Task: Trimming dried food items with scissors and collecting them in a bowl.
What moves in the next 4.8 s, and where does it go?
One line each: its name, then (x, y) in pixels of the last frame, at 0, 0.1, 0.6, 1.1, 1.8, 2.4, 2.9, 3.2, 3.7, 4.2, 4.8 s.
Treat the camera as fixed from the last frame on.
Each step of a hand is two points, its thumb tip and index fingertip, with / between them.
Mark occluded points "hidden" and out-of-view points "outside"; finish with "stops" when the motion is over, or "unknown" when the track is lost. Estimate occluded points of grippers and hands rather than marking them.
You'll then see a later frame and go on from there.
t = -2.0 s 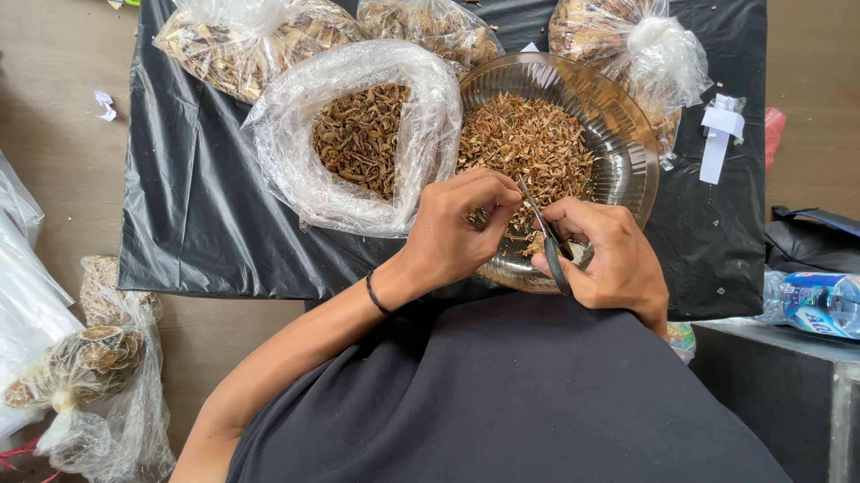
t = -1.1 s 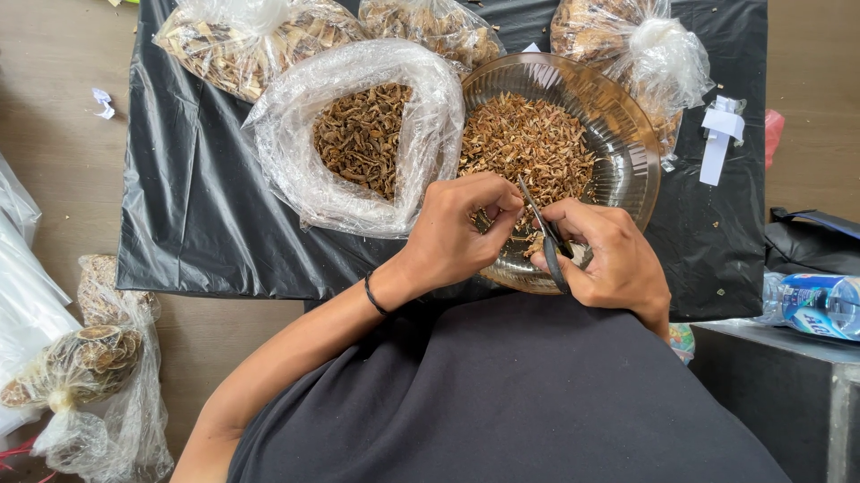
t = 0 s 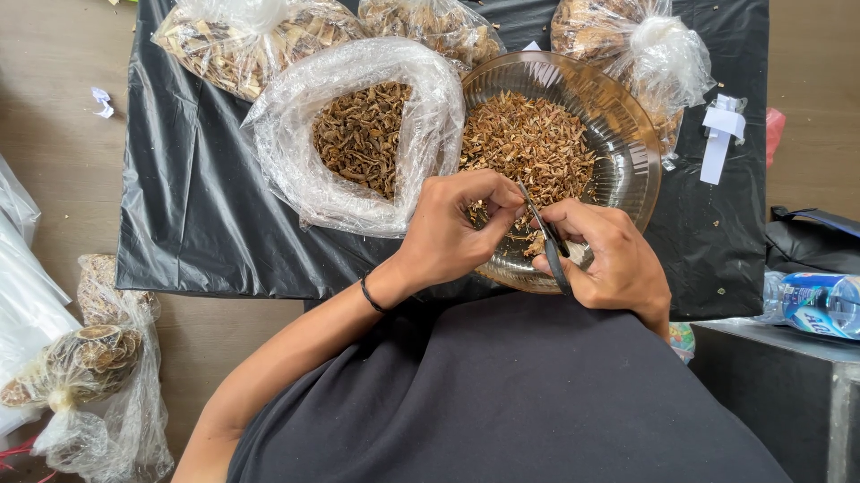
left hand: (512, 202)/(523, 209) (513, 205)/(520, 212) (512, 204)/(520, 208) (516, 201)/(523, 208) (510, 204)/(521, 213) (514, 199)/(517, 200) (524, 232)/(530, 225) (375, 141)/(387, 136) (338, 186)/(340, 178) (352, 159)/(343, 157) (368, 163)/(360, 145)
right hand: (536, 257)/(540, 232) (535, 260)/(540, 232) (537, 259)/(542, 231) (535, 264)/(539, 238) (535, 266)/(535, 237) (538, 261)/(541, 234) (541, 256)/(544, 219) (536, 253)/(543, 217) (531, 252)/(536, 216) stops

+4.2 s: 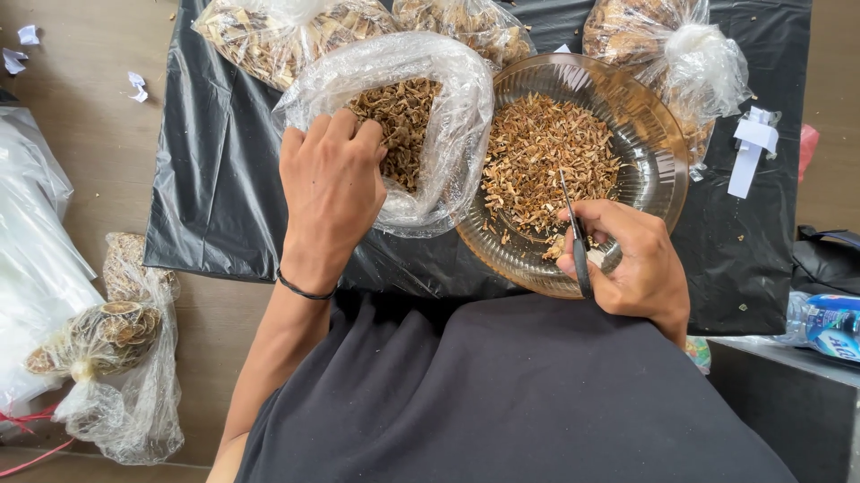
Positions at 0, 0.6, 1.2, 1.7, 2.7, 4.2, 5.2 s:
left hand: (378, 152)/(370, 150) (394, 156)/(388, 139) (388, 154)/(382, 139) (375, 146)/(382, 148) (535, 194)/(543, 195) (532, 197)/(543, 205) (529, 195)/(535, 208)

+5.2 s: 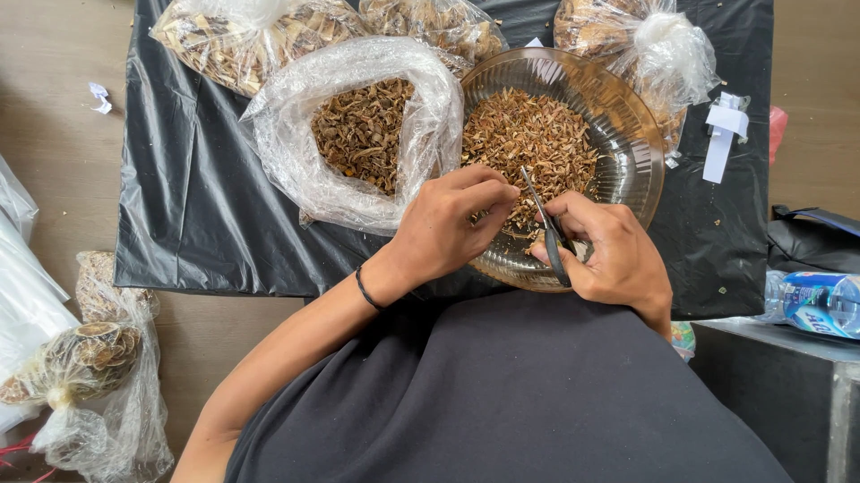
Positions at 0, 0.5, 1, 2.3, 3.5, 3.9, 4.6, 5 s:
left hand: (506, 194)/(513, 207) (504, 193)/(514, 201) (507, 193)/(514, 198) (504, 194)/(512, 199) (500, 199)/(503, 215) (505, 204)/(508, 221) (506, 206)/(507, 225) (504, 201)/(508, 218)

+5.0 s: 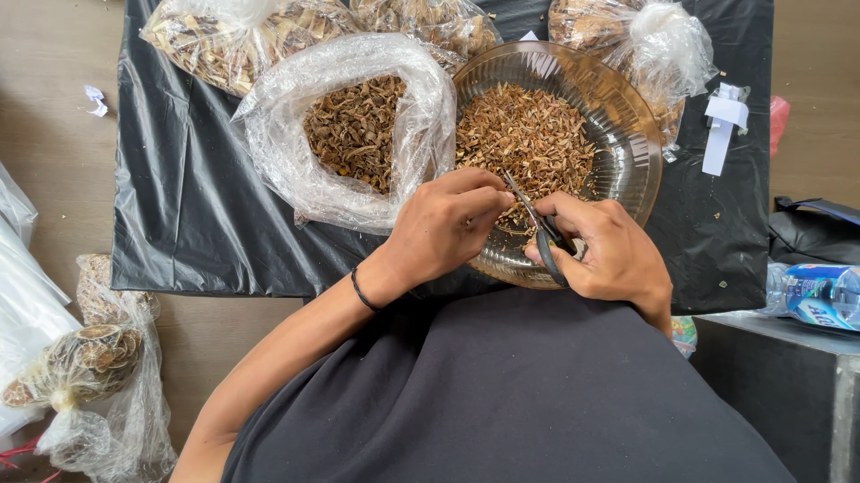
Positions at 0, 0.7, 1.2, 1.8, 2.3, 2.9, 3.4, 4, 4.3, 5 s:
left hand: (499, 198)/(503, 215) (497, 191)/(505, 201) (499, 196)/(507, 205) (498, 191)/(513, 201) (497, 190)/(511, 194) (503, 194)/(511, 202) (501, 195)/(509, 202) (500, 197)/(508, 204) (497, 194)/(505, 202) (361, 174)/(363, 158)
right hand: (530, 250)/(530, 222) (529, 255)/(534, 226) (525, 252)/(530, 224) (531, 249)/(532, 226) (534, 246)/(538, 227) (533, 252)/(535, 231) (532, 262)/(535, 239) (532, 262)/(530, 242) (534, 254)/(532, 229) (521, 256)/(524, 213)

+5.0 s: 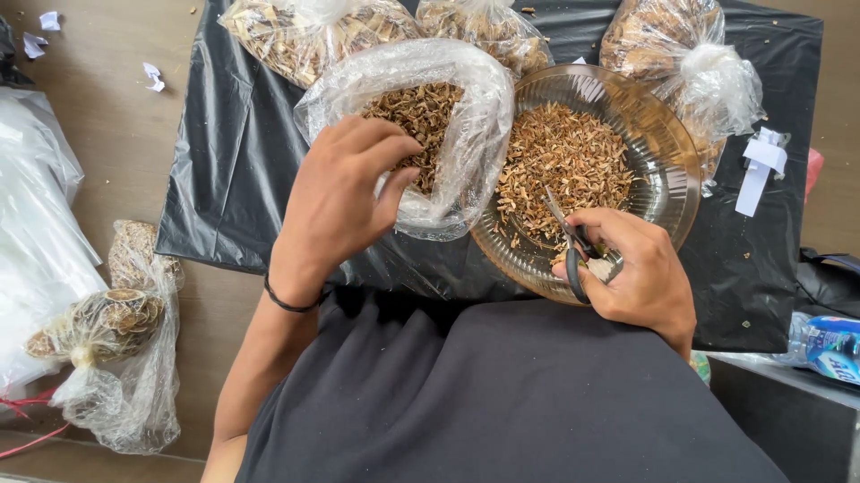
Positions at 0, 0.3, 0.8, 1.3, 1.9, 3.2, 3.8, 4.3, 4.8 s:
left hand: (415, 169)/(420, 154) (409, 208)/(393, 199) (427, 194)/(426, 175) (407, 156)/(403, 129) (420, 186)/(443, 93) (417, 161)/(447, 109) (413, 163)/(416, 130) (422, 180)/(439, 108) (403, 168)/(403, 148)

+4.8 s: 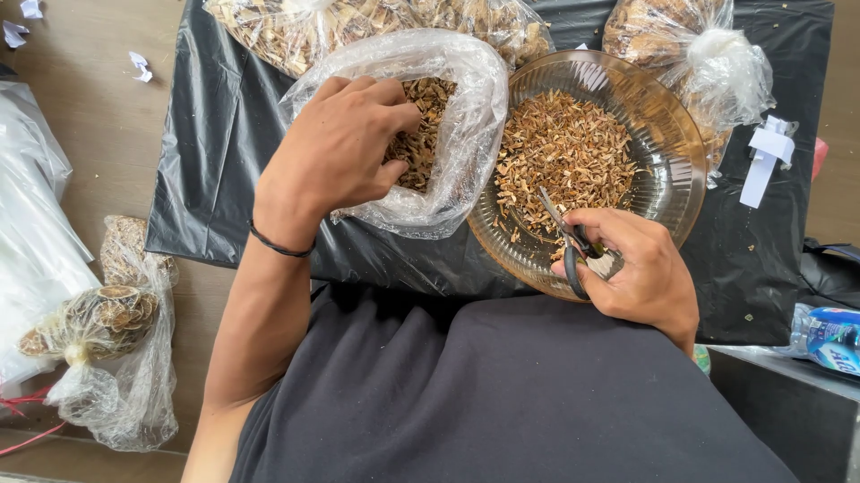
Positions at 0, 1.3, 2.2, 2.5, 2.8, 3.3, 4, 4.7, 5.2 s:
black-handled scissors: (566, 232) (566, 235) (568, 234) (567, 234) (567, 234) (566, 232) (591, 226) stops
small dried brown food piece: hidden hidden hidden hidden (386, 114) (452, 139) (574, 186) stops
left hand: (400, 162)/(400, 141) (374, 109)/(412, 120) (338, 131)/(389, 110) (345, 127)/(384, 132) (371, 107)/(379, 127) (378, 123)/(381, 139) (566, 194)/(578, 186) (568, 185)/(581, 181) (569, 187)/(584, 182)
right hand: (564, 261)/(566, 221) (564, 263)/(566, 222) (564, 263)/(567, 222) (563, 260)/(566, 222) (566, 260)/(568, 222) (563, 261)/(568, 221) (568, 253)/(588, 209) (579, 249)/(593, 216) (581, 247)/(591, 220)

